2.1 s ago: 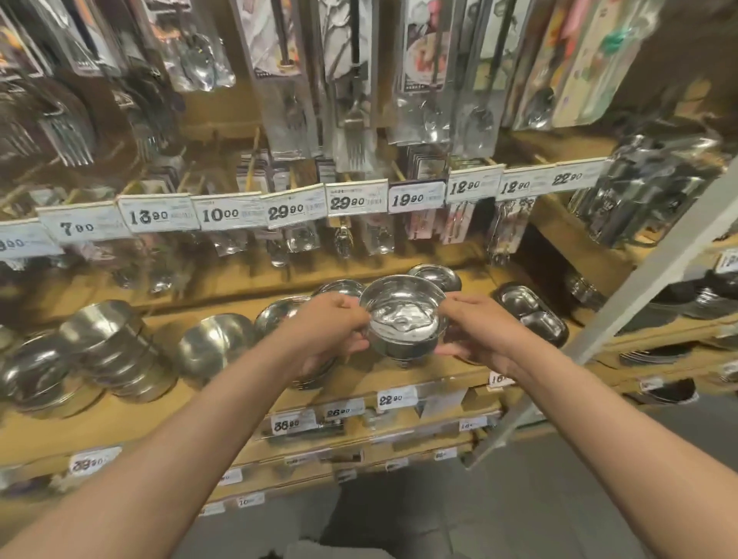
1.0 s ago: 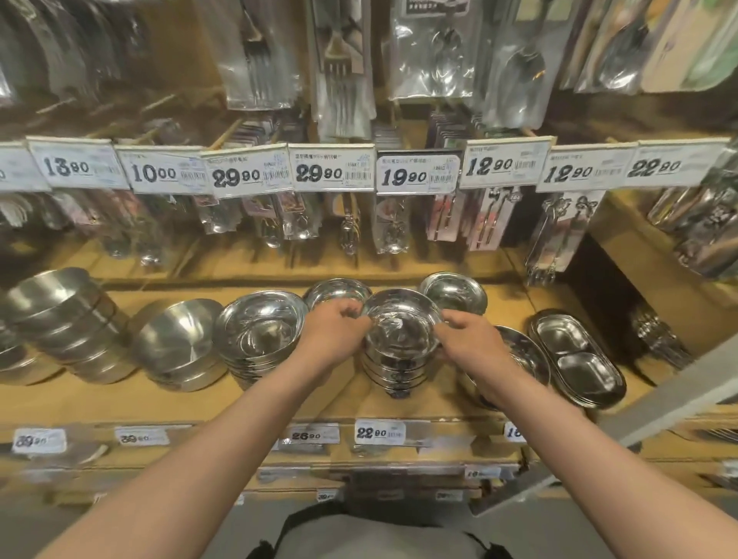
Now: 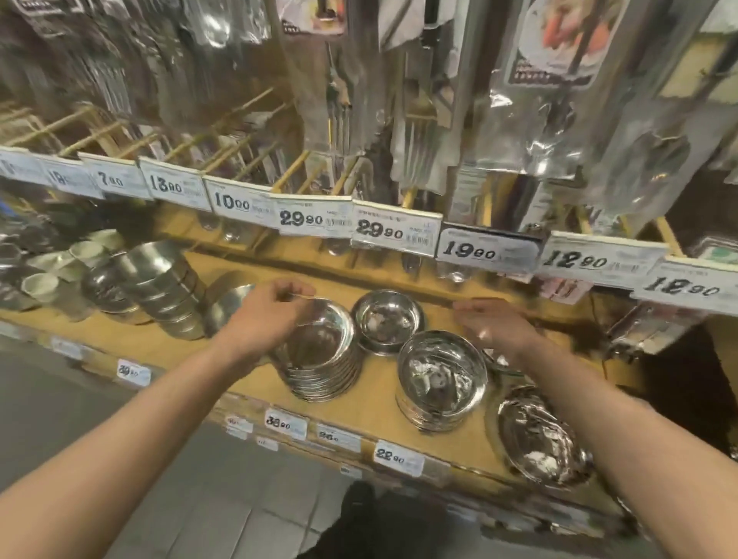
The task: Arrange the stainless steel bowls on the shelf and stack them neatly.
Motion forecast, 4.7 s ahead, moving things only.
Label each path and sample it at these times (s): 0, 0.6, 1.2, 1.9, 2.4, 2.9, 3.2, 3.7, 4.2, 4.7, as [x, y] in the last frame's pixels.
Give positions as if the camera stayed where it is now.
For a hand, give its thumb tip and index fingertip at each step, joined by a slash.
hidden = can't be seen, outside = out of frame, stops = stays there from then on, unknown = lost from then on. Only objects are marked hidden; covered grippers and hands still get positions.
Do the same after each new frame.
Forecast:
shiny steel bowl with dark sticker: [386, 318] [393, 320] [470, 309] [641, 394] [630, 432] [645, 417] [673, 433] [615, 432] [420, 353] [324, 307]
shiny wide-rimmed steel bowl: [503, 355] [503, 355] [503, 355] [503, 355] [511, 337] [521, 321] [560, 344] [474, 351] [206, 348] [106, 300]
left hand: [314, 304]/[317, 296] [298, 306]/[306, 300] [350, 294]/[358, 289] [489, 317]/[475, 319] [479, 342]/[475, 341] [476, 312]/[483, 315] [508, 331]/[514, 335] [409, 365]/[429, 344] [185, 370]/[192, 358] [108, 337]/[124, 309]
right hand: [450, 314]/[448, 313] [420, 320]/[425, 321] [491, 317]/[493, 319] [649, 425]/[665, 409] [637, 470]/[657, 443] [653, 458]/[660, 430] [677, 478]/[684, 446] [649, 466]/[648, 449] [462, 368]/[456, 354] [358, 327]/[351, 311]

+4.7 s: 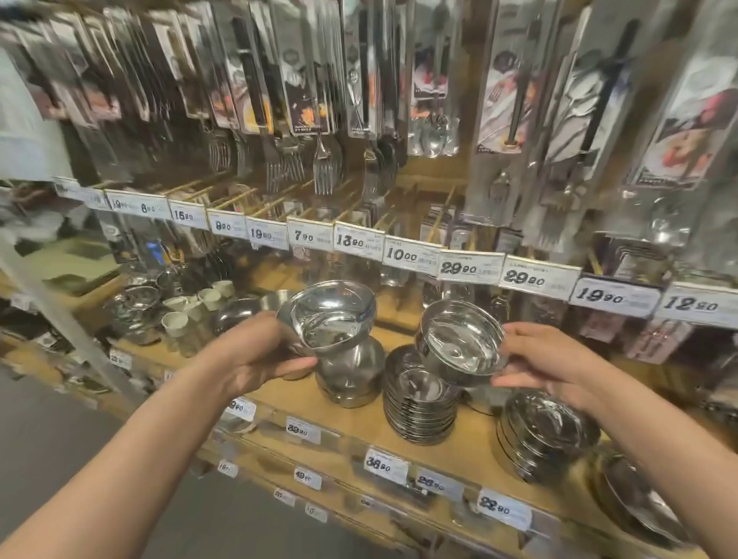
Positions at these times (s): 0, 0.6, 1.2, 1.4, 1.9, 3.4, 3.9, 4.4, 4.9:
shiny steel bowl with dark sticker: [461, 341] [407, 334] [366, 312] [340, 316] [314, 303] [298, 293] [347, 313] [442, 342] [550, 385]
shiny wide-rimmed steel bowl: [327, 317] [284, 300] [226, 302] [203, 302] [192, 280] [195, 289] [247, 284] [326, 309] [410, 347]
left hand: [301, 352]/[315, 330] [261, 320]/[273, 299] [197, 318]/[206, 302] [177, 322]/[183, 305] [167, 290]/[181, 282] [168, 294]/[186, 280] [223, 292]/[240, 277] [300, 323]/[309, 304] [392, 356]/[392, 335]
right hand: [492, 359]/[481, 347] [427, 351]/[422, 340] [387, 324]/[386, 317] [360, 327]/[361, 322] [332, 312]/[329, 310] [310, 282]/[313, 283] [365, 313]/[362, 299] [467, 350]/[461, 329] [590, 399]/[571, 376]

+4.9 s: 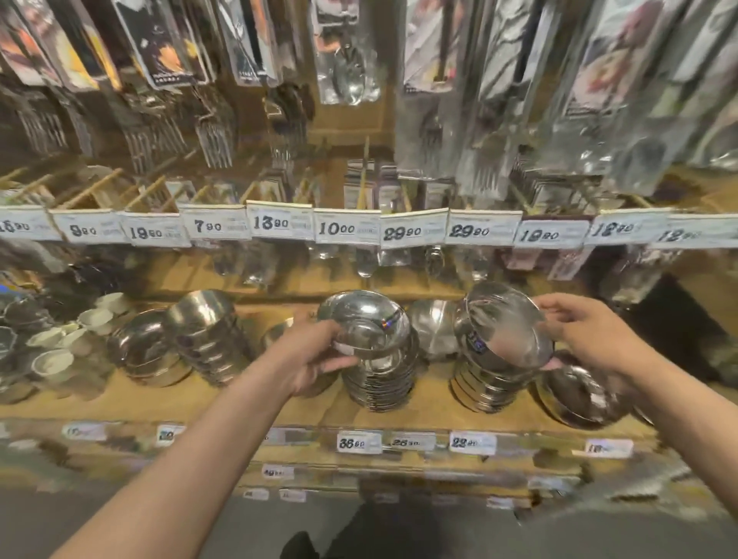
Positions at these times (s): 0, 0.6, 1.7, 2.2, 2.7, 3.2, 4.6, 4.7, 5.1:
shiny steel bowl with dark sticker: [503, 330] [509, 325] [504, 339] [527, 323] [514, 319] [509, 337] stops
shiny wide-rimmed steel bowl: [362, 324] [360, 319] [378, 338] stops
wide brushed steel bowl: [434, 327] [434, 327] [434, 327] [434, 327] [434, 327] [434, 327] [507, 301] [532, 304] [590, 317]
left hand: [345, 340]/[339, 315] [334, 299]/[340, 301] [353, 319]/[365, 313] [467, 292]/[457, 312] [484, 325]/[481, 320] [474, 337]/[469, 336] [403, 301]/[409, 298] [413, 300]/[421, 295] [463, 302]/[472, 297]
right hand: [539, 333]/[521, 316] [541, 331]/[527, 309] [533, 351]/[525, 329] [560, 315]/[542, 304] [537, 320]/[538, 318] [531, 344]/[534, 337] [530, 312]/[531, 314] [555, 318]/[555, 318] [607, 336]/[612, 334]

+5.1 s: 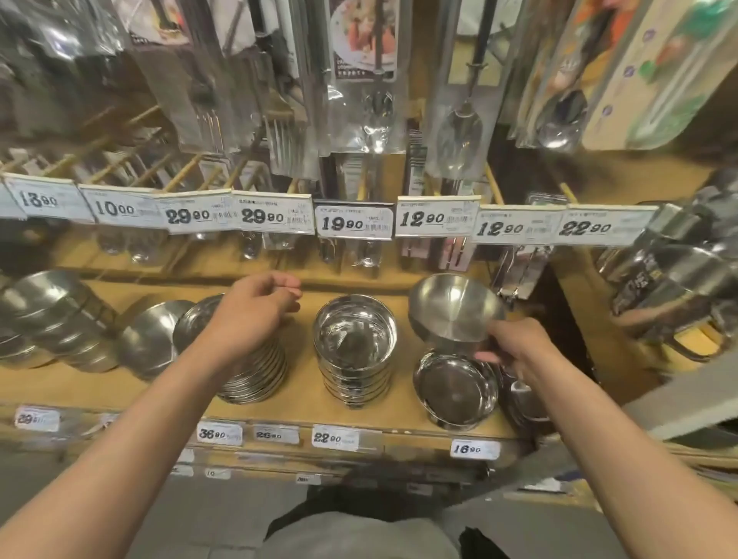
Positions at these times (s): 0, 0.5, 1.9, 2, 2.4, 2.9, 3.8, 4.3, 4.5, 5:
wide brushed steel bowl: [457, 312] [468, 314] [129, 316] [129, 316] [148, 323] stops
left hand: [293, 294]/[301, 289] [291, 332]/[302, 327] [88, 328]/[104, 316] [88, 329]/[105, 313] [103, 337]/[117, 313] [111, 340]/[116, 317] [107, 341]/[116, 322] [108, 343]/[104, 324] [108, 344]/[104, 326] [74, 374]/[83, 379]
right hand: [477, 333]/[482, 331] [507, 340]/[497, 337] [134, 336]/[155, 316] [135, 332]/[156, 317] [164, 342]/[192, 324] [147, 344]/[167, 318] [144, 342]/[164, 316] [142, 346]/[159, 321] [145, 347]/[163, 324] [144, 387]/[165, 372]

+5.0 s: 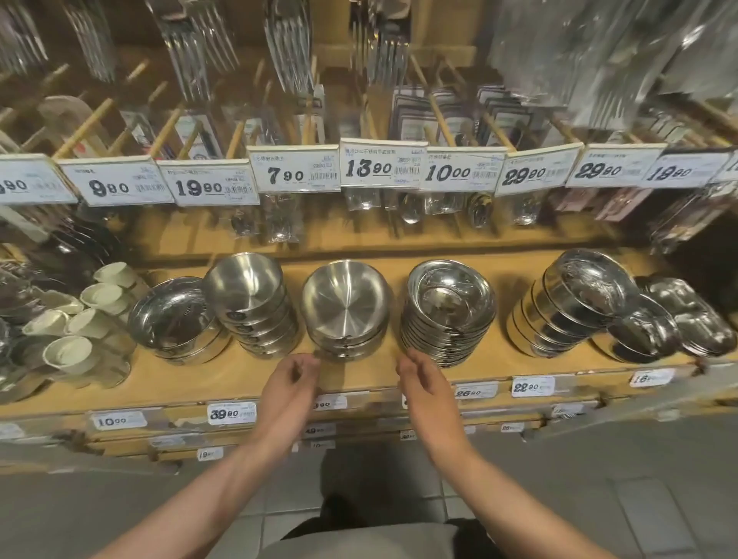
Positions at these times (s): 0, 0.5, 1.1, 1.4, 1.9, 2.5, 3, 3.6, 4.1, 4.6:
large polished steel bowl: [639, 328] [639, 328] [639, 328] [639, 328] [639, 328] [639, 328] [639, 328] [632, 326] [687, 366] [560, 477]
left hand: [316, 358]/[320, 362] [427, 355]/[436, 353] [411, 296]/[410, 294] [409, 293]/[410, 294] [408, 295]/[403, 297] [509, 303]/[509, 304] [635, 354]/[642, 359] [632, 331]/[595, 330] [692, 406]/[665, 387] [543, 514]/[528, 506]
right hand: [402, 361]/[402, 345] [596, 395]/[586, 389] [492, 296]/[499, 287] [482, 304]/[493, 298] [480, 294]/[484, 285] [589, 347]/[582, 337] [733, 350]/[724, 359] [662, 331]/[657, 326] [726, 379]/[734, 347] [618, 504]/[595, 444]

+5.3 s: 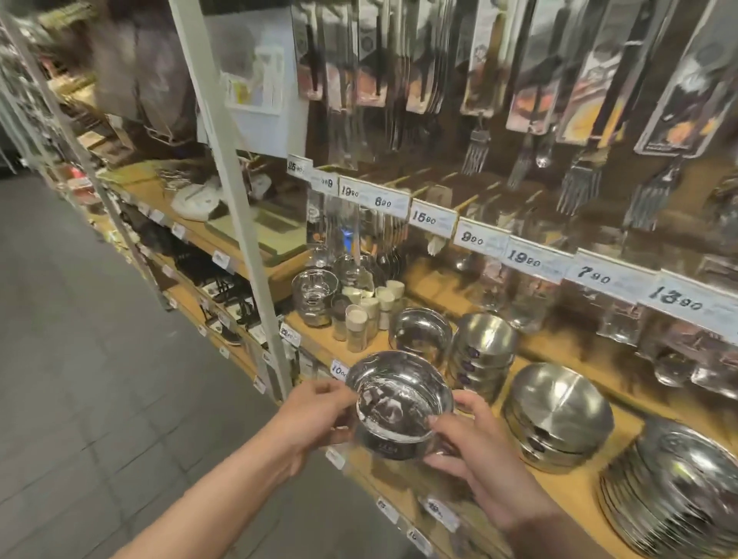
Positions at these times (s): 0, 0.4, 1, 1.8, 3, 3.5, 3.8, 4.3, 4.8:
large polished steel bowl: [399, 402] [392, 315] [421, 311] [411, 312] [409, 309] [412, 312] [411, 308] [412, 309] [406, 296]
left hand: [361, 399]/[359, 400] [360, 313]/[365, 311] [400, 306]/[404, 304] [395, 305]/[397, 313] [388, 303]/[394, 308] [388, 305]/[396, 304] [395, 299]/[398, 298] [392, 307]/[398, 305] [389, 290]/[393, 283]
right hand: [425, 426]/[437, 397] [409, 329]/[424, 315] [425, 325]/[450, 313] [418, 332]/[436, 320] [417, 332]/[435, 321] [420, 333]/[432, 325] [412, 334]/[428, 325] [421, 330]/[430, 318] [430, 333]/[439, 334]

